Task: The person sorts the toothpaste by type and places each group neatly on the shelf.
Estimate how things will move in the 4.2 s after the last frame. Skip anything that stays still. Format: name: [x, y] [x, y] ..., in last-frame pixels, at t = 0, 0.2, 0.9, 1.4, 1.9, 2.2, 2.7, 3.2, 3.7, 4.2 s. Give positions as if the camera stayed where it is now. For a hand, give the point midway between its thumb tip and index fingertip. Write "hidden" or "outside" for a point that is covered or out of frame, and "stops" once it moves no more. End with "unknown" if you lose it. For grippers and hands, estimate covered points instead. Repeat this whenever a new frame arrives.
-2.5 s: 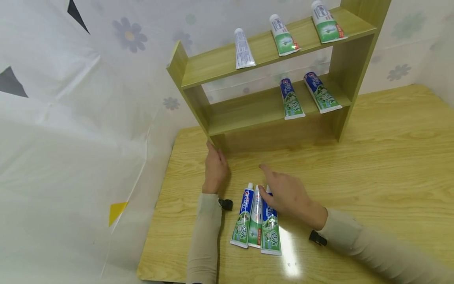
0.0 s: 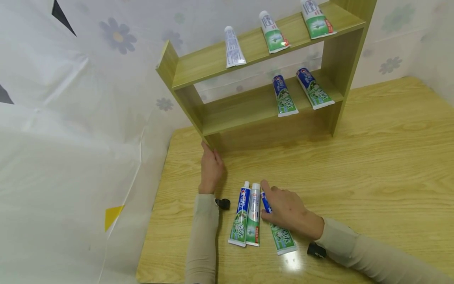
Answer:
blue and green toothpaste tube: [277, 222] [275, 222] [281, 213] [273, 175] [263, 135] [253, 117] [250, 106] [247, 105] stops
right hand: [266, 202] [265, 202] [266, 194] [259, 157] [252, 116] [244, 99] [245, 93] [243, 91] [240, 91] [237, 92]

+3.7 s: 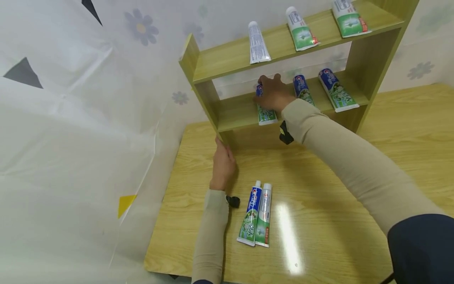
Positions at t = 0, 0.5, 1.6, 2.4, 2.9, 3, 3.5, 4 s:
white and green toothpaste tube: [265, 216] [265, 216] [264, 215] [271, 218] [274, 217] [273, 214] [258, 183] [229, 117]
right hand: [259, 89] [257, 90] [261, 187] [263, 201] [264, 200] [262, 198] [247, 168] [217, 98]

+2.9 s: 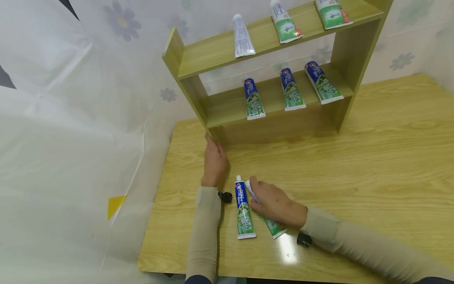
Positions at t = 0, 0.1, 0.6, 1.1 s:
white and green toothpaste tube: [265, 211] [264, 208] [249, 178] [216, 113]
right hand: [255, 195] [253, 193] [237, 164] [203, 93]

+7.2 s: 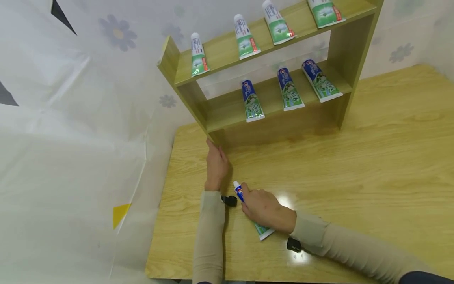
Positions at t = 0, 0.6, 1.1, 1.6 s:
blue and green toothpaste tube: [253, 212] [229, 135] [218, 112] [215, 112]
right hand: [245, 195] [225, 121] [214, 105] [215, 103]

